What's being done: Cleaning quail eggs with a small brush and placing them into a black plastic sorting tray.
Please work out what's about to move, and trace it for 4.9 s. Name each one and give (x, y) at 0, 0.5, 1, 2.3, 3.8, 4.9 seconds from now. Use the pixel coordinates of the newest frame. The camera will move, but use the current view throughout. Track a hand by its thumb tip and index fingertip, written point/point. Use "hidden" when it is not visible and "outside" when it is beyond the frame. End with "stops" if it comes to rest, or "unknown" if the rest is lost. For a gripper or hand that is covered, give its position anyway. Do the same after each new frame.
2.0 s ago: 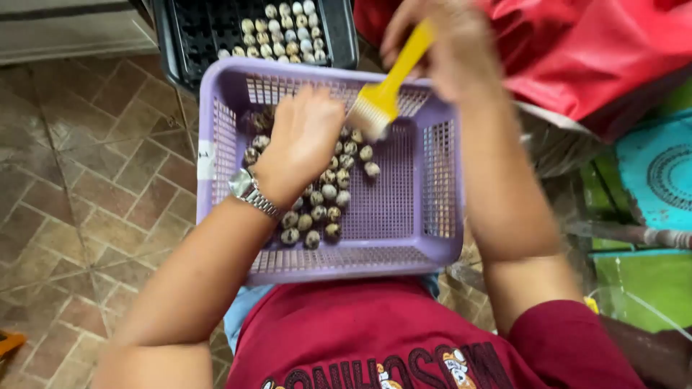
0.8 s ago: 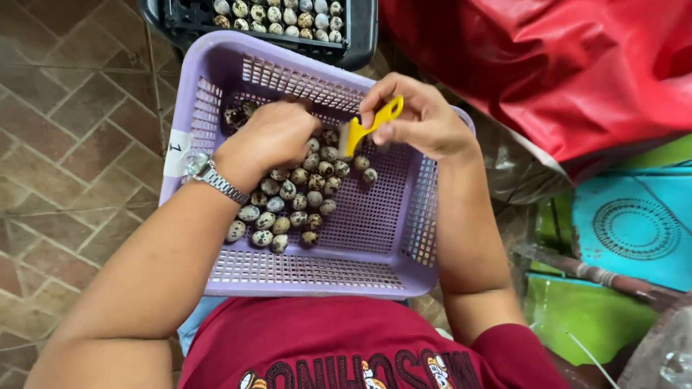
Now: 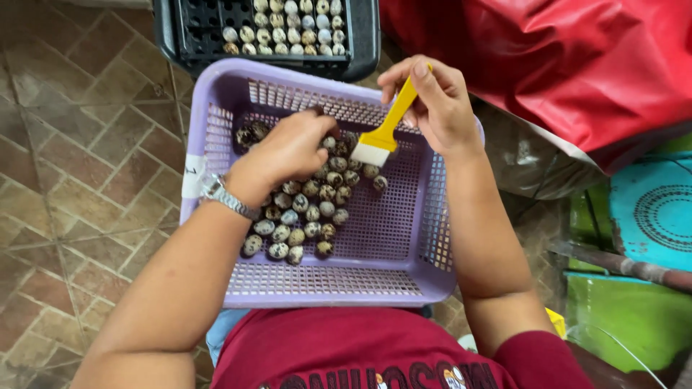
small yellow brush: (391, 119) (392, 127) (380, 123) (375, 123) (399, 125) (394, 123)
left hand: (317, 151)/(328, 136) (322, 154)/(336, 140) (327, 158)/(337, 142) (333, 167)/(337, 152) (325, 158)/(337, 140) (319, 134)/(324, 124)
right hand: (418, 66)/(388, 80) (402, 77)/(381, 85) (402, 77)/(381, 87) (408, 75)/(389, 90) (401, 76)/(386, 91) (395, 70)/(380, 86)

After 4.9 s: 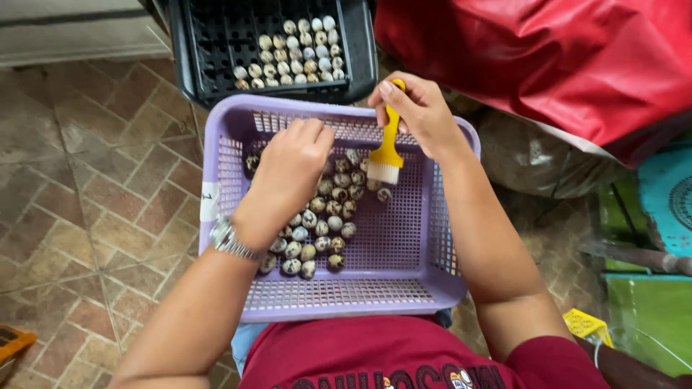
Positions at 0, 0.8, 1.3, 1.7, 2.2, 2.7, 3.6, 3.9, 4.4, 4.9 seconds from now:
purple plastic basket: (337, 211) (344, 213) (339, 209) (340, 212) (278, 169) (109, 150) (118, 79) (141, 70) (129, 64) (127, 31)
small yellow brush: (389, 135) (475, 94) (520, 240) (479, 267) (473, 214) (369, 145) (359, 177) (361, 188) (369, 202) (425, 240)
black plastic sorting tray: (266, 43) (266, 43) (266, 43) (266, 43) (266, 43) (266, 43) (320, 55) (325, 72) (323, 81) (378, 108)
left hand: (320, 151)/(324, 142) (230, 247)/(242, 221) (247, 228)/(235, 212) (251, 249)/(244, 235) (181, 264)/(165, 271) (56, 299)/(46, 285) (70, 209)/(56, 196) (82, 185)/(62, 176) (66, 171)/(53, 159) (75, 153)/(58, 143)
right hand: (385, 88)/(373, 103) (537, 28)/(516, 35) (528, 194)/(517, 200) (479, 212)/(465, 218) (475, 161)/(464, 150) (360, 94)/(357, 103) (356, 140)/(351, 142) (354, 159)/(351, 155) (364, 171)/(363, 167) (424, 204)/(424, 200)

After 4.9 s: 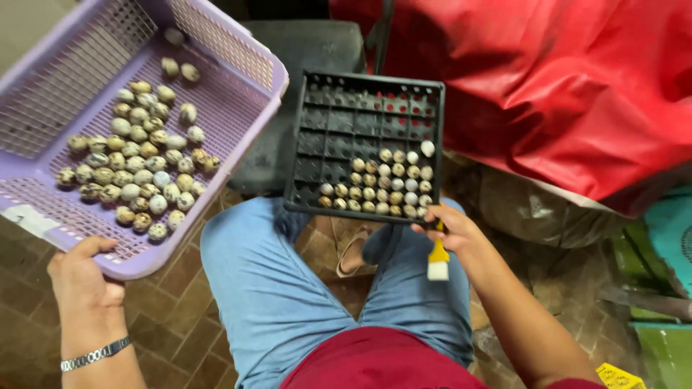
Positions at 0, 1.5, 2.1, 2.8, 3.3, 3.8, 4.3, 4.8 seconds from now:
purple plastic basket: (130, 130) (181, 115) (260, 158) stops
small yellow brush: (438, 253) (479, 372) (473, 365) (534, 371) (602, 282) (520, 263) (520, 274) (501, 283)
black plastic sorting tray: (365, 147) (385, 240) (374, 229) (390, 246) (388, 241) stops
speckled quail egg: (385, 156) (385, 156) (385, 156) (385, 156) (391, 266) (393, 274) (391, 277) (388, 274)
left hand: (102, 246)/(86, 239) (177, 182)/(170, 177) (236, 184)/(217, 165) (325, 254)/(302, 213) (421, 279)/(428, 261) (424, 281)/(431, 263) (424, 280)/(428, 262) (425, 281)/(436, 260)
right hand: (430, 219)/(429, 215) (467, 331)/(456, 307) (458, 325)/(450, 304) (497, 332)/(486, 301) outside/(626, 278) (561, 277)/(544, 264) (578, 281)/(561, 267) (558, 287)/(549, 278)

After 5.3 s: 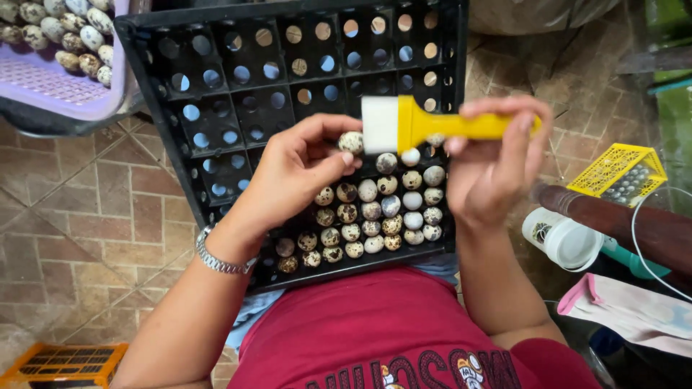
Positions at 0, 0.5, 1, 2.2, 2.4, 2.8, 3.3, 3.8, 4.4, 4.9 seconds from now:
small yellow brush: (446, 125) (440, 124) (422, 125) (421, 113) (416, 124) (425, 112) (414, 127) (425, 107) (424, 115) (405, 131)
speckled quail egg: (351, 143) (349, 140) (335, 124) (330, 117) (327, 115) (333, 118) (327, 115) (330, 116) (327, 113) (325, 114)
left hand: (347, 162)/(360, 128) (346, 156)/(352, 120) (337, 136)/(346, 97) (328, 121)/(334, 99) (326, 119)/(332, 97) (333, 125)/(338, 101) (326, 121)/(332, 94) (326, 121)/(335, 95) (318, 118)/(327, 91) (319, 121)/(331, 95)
right hand: (526, 117)/(509, 107) (535, 110)/(505, 102) (513, 110)/(485, 103) (503, 117)/(480, 106) (502, 120)/(478, 112) (511, 115)/(488, 105) (504, 121)/(480, 114) (512, 116)/(490, 104) (516, 119)/(491, 107) (491, 128)/(469, 118)

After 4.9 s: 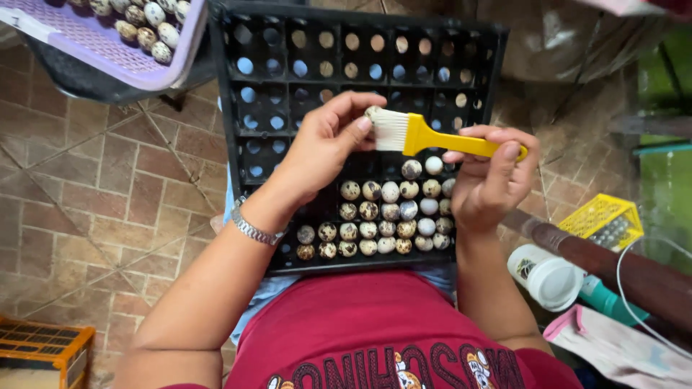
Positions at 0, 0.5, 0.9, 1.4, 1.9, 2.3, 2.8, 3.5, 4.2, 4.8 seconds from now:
small yellow brush: (443, 140) (494, 117) (450, 46) (440, 62) (429, 71) (433, 68) (429, 75) (424, 78) (458, 57) (461, 60)
speckled quail egg: (373, 115) (321, 98) (335, 68) (343, 88) (343, 90) (344, 90) (346, 95) (347, 95) (256, 31) hidden
left hand: (368, 120)/(383, 99) (319, 115)/(329, 81) (334, 90)/(339, 53) (342, 110)/(350, 51) (341, 114)/(355, 55) (339, 111)/(353, 54) (343, 116)/(356, 56) (342, 117)/(355, 60) (260, 53)/(248, 5) (255, 51)/(268, 15)
right hand: (526, 146)/(504, 137) (581, 114)/(566, 96) (537, 24)/(510, 20) (507, 40)/(500, 29) (488, 42)/(477, 33) (494, 35)/(482, 26) (497, 45)/(486, 35) (489, 46)/(479, 35) (525, 33)/(515, 20) (529, 33)/(517, 23)

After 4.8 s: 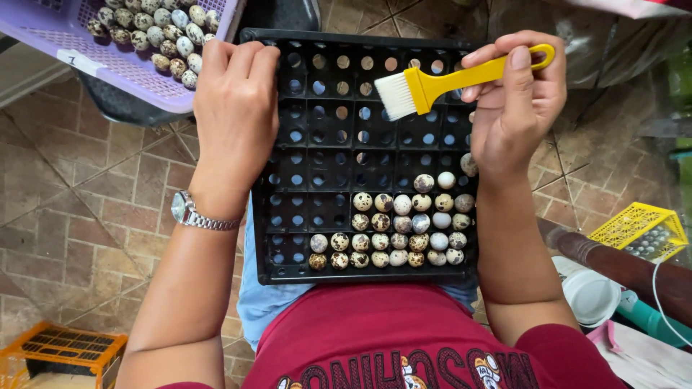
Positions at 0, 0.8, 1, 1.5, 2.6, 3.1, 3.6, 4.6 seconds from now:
small yellow brush: (460, 79) (458, 78) (454, 81) (458, 78) (450, 146) (412, 167) (414, 164) (417, 159)
speckled quail egg: (362, 201) (362, 201) (362, 201) (362, 201) (355, 190) (345, 180) (346, 179) (341, 171)
left hand: (266, 79)/(277, 48) (263, 69)/(268, 44) (261, 73)/(267, 50) (263, 86)/(276, 49) (351, 205)/(356, 180) (350, 197)/(349, 167) (350, 195)/(351, 167) (338, 180)/(344, 156)
right hand: (524, 52)/(512, 43) (524, 49)/(509, 41) (515, 51)/(501, 43) (517, 49)/(503, 42) (519, 119)/(504, 108) (472, 143)/(460, 137) (468, 141)/(454, 139) (460, 147)/(458, 142)

